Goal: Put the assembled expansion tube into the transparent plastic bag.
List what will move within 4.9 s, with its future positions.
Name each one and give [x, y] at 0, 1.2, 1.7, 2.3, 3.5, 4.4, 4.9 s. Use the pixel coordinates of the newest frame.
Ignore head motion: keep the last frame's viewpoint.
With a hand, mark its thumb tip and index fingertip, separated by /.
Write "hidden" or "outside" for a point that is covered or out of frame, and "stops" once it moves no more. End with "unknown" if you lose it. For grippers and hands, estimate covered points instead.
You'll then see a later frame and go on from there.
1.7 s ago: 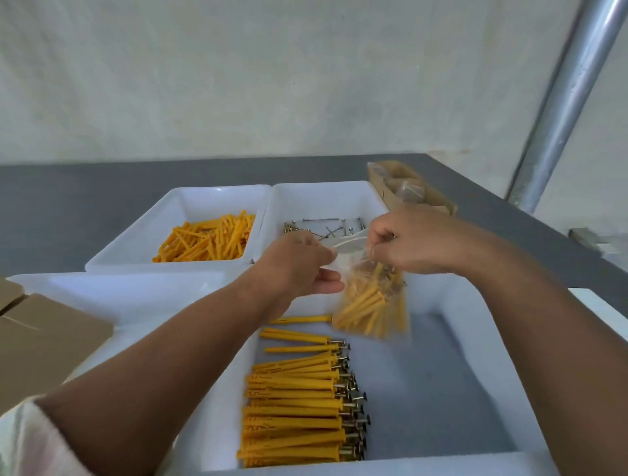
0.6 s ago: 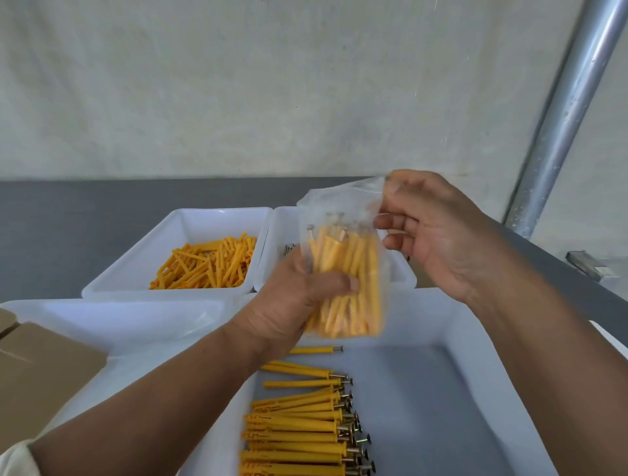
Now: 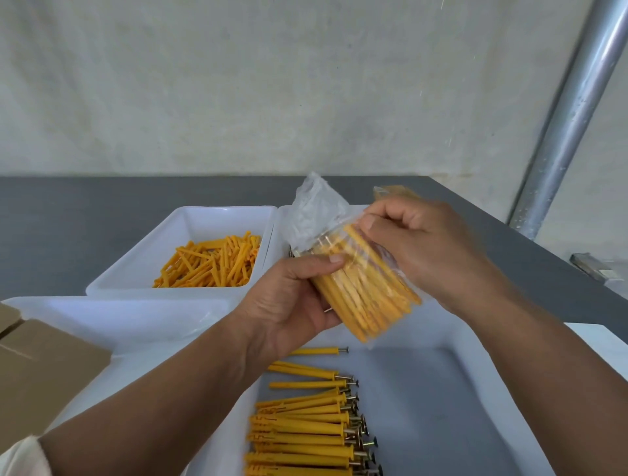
filled clear zip bag of yellow tubes: [353, 263] [367, 272] [367, 280] [377, 322] [437, 342] [470, 338] [483, 308]
left hand: [350, 266]/[358, 252] [345, 255]/[359, 254] [332, 252]/[348, 246] [359, 276]/[365, 264] [363, 301]/[362, 286] [355, 288]/[354, 275] [267, 248]/[265, 236]
right hand: [362, 215]/[360, 233] [359, 214]/[373, 236] [374, 234]/[387, 251] [352, 267]/[361, 232] [447, 289]/[462, 283] [439, 249]/[437, 241] [320, 270]/[324, 279]

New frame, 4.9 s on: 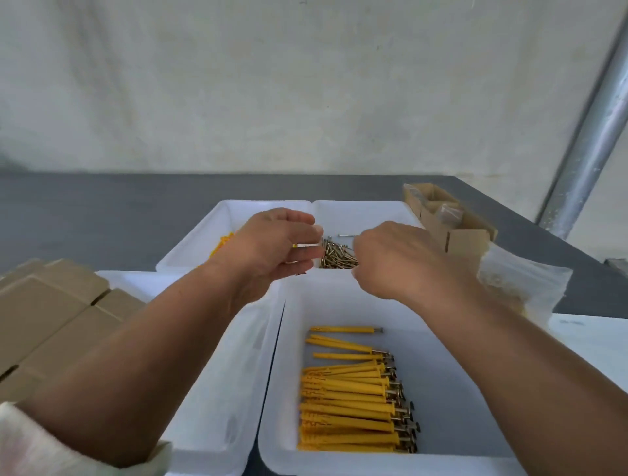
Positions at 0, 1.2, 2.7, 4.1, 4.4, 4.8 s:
clear plastic zip bag: hidden [214, 357] [296, 296] [310, 307] [310, 306] [307, 294]
left hand: [320, 232]/[318, 222] [244, 329]/[245, 325] [283, 251]/[273, 238] [296, 265]/[296, 251] [296, 264]/[297, 245] [294, 266]/[295, 239]
right hand: [363, 254]/[368, 261] [321, 286]/[317, 265] [328, 286]/[321, 264] [322, 280]/[326, 271] [316, 295]/[299, 286] [304, 314]/[301, 270]

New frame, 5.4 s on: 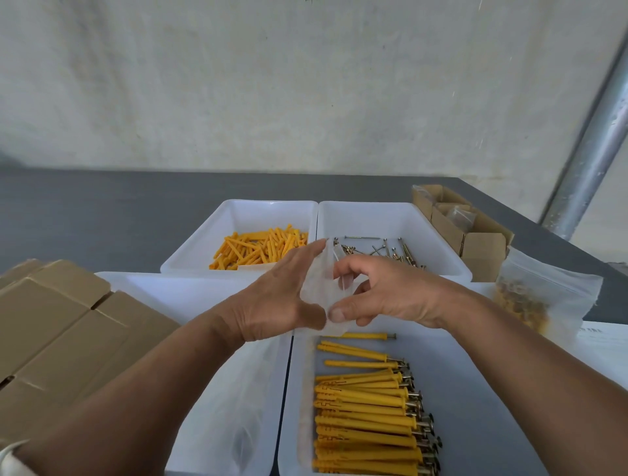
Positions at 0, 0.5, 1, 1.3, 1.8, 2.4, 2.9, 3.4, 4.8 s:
bunch of yellow expansion tubes with screws: [358, 350] [358, 350] [358, 350] [358, 350] [358, 350] [355, 356] [354, 356] [362, 324] [345, 275]
left hand: [332, 319]/[330, 238] [350, 343]/[330, 245] [344, 329]/[319, 247] [342, 327]/[320, 252] [341, 329]/[321, 260] [341, 327]/[322, 257] [342, 327]/[322, 257] [338, 320]/[320, 253] [344, 325]/[330, 244]
right hand: [324, 314]/[322, 275] [334, 309]/[325, 280] [318, 272]/[330, 290] [336, 257]/[333, 271] [368, 345]/[387, 347] [370, 359]/[381, 351] [371, 360]/[381, 357] [364, 317]/[360, 310] [326, 282]/[323, 277]

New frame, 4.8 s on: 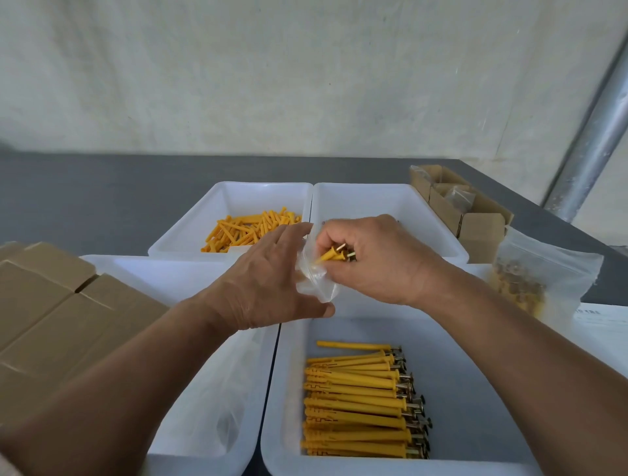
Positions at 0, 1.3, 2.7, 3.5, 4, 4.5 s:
bunch of yellow expansion tubes with screws: [353, 355] [353, 355] [351, 340] [352, 266] [345, 235] [333, 250]
left hand: [335, 307]/[321, 225] [339, 297]/[317, 224] [335, 297]/[319, 227] [337, 297]/[315, 224] [340, 294]/[309, 217] [339, 304]/[318, 222]
right hand: [316, 263]/[312, 258] [368, 281]/[352, 290] [372, 352]/[379, 351] [363, 247]/[361, 257] [369, 221]/[368, 228] [310, 252]/[306, 258]

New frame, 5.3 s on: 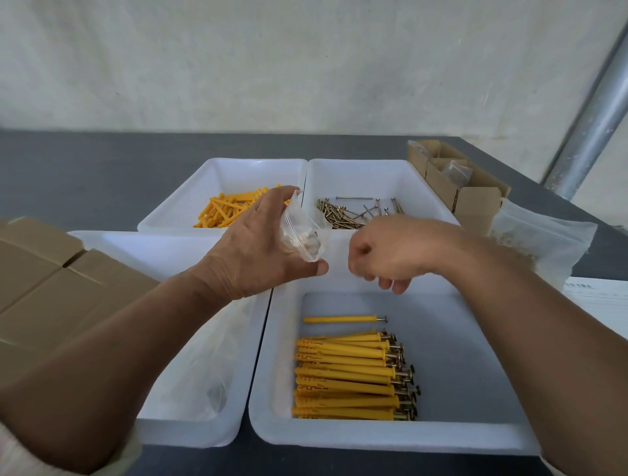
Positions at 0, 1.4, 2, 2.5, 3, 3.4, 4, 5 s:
bunch of yellow expansion tubes with screws: [343, 331] [343, 334] [338, 312] [342, 237] [330, 207] [317, 228] hidden hidden
right hand: [354, 265]/[353, 273] [365, 345]/[372, 336] [366, 311]/[365, 314] [354, 211]/[353, 223] [347, 180]/[344, 194] [297, 230]/[292, 236] [362, 270]/[351, 283] [351, 337]/[357, 333]

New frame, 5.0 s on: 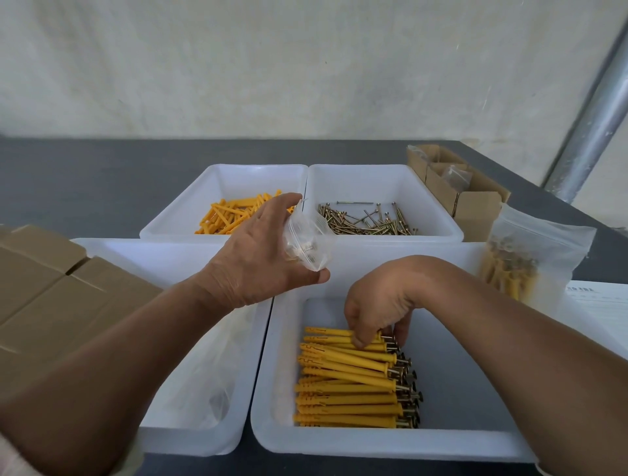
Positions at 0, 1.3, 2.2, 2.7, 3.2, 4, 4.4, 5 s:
bunch of yellow expansion tubes with screws: [343, 338] [325, 221] [313, 240] hidden hidden hidden hidden hidden
bunch of yellow expansion tubes with screws: hidden [352, 348] [352, 348] [352, 348] [352, 348] [350, 352] [352, 351] [344, 333]
right hand: [352, 343]/[359, 338] [335, 203]/[336, 214] [311, 221]/[315, 230] [310, 243]/[306, 241] [356, 290]/[359, 291] [382, 363]/[377, 350] [380, 363]/[382, 352] [372, 329]/[374, 328]

